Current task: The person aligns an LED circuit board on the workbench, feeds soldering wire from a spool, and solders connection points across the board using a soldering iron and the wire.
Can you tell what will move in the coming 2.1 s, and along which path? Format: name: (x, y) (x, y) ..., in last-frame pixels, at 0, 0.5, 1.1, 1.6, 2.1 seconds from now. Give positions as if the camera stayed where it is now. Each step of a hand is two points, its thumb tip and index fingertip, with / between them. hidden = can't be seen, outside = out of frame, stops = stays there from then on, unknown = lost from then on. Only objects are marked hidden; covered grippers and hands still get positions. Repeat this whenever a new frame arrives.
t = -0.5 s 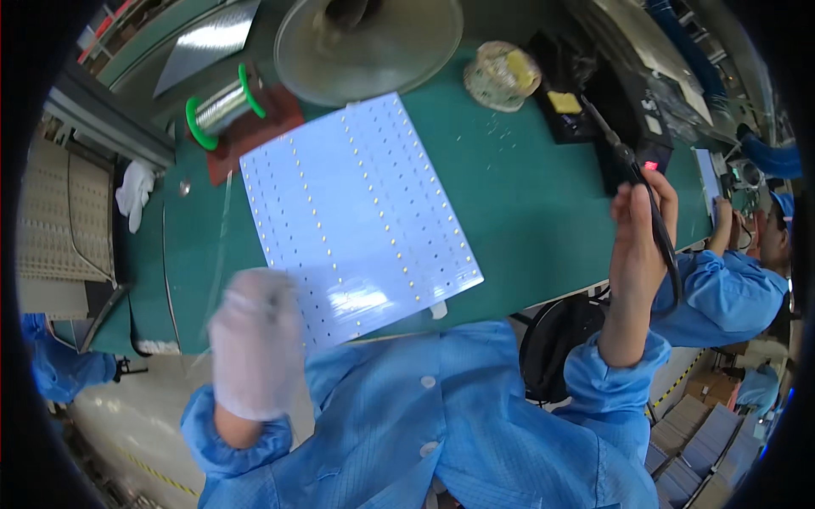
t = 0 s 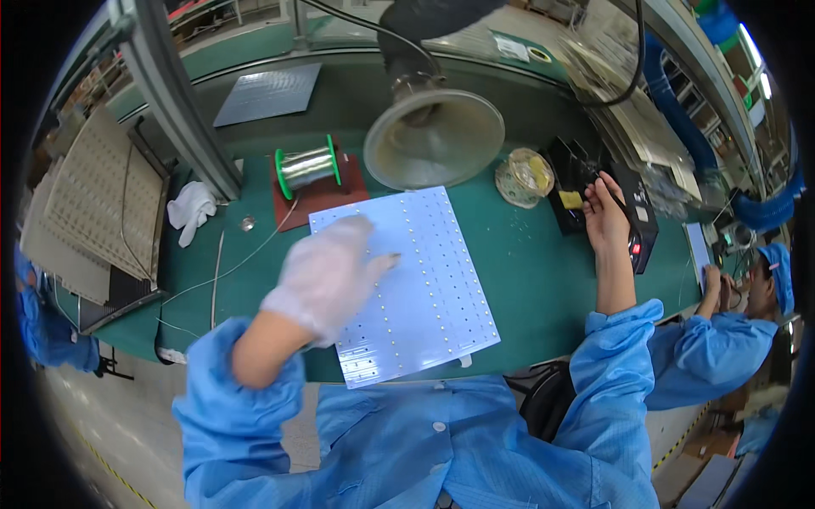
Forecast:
LED circuit board: (405, 286) (407, 295) (449, 307) (466, 313) (475, 332)
left hand: (384, 262)/(360, 235) (398, 204)/(378, 202) (468, 211)/(448, 210) (475, 235)/(474, 222) (479, 254)/(466, 250)
right hand: (600, 182)/(601, 175) (560, 211)/(547, 205) (537, 239)/(544, 214) (571, 256)/(578, 238) (598, 275)/(575, 298)

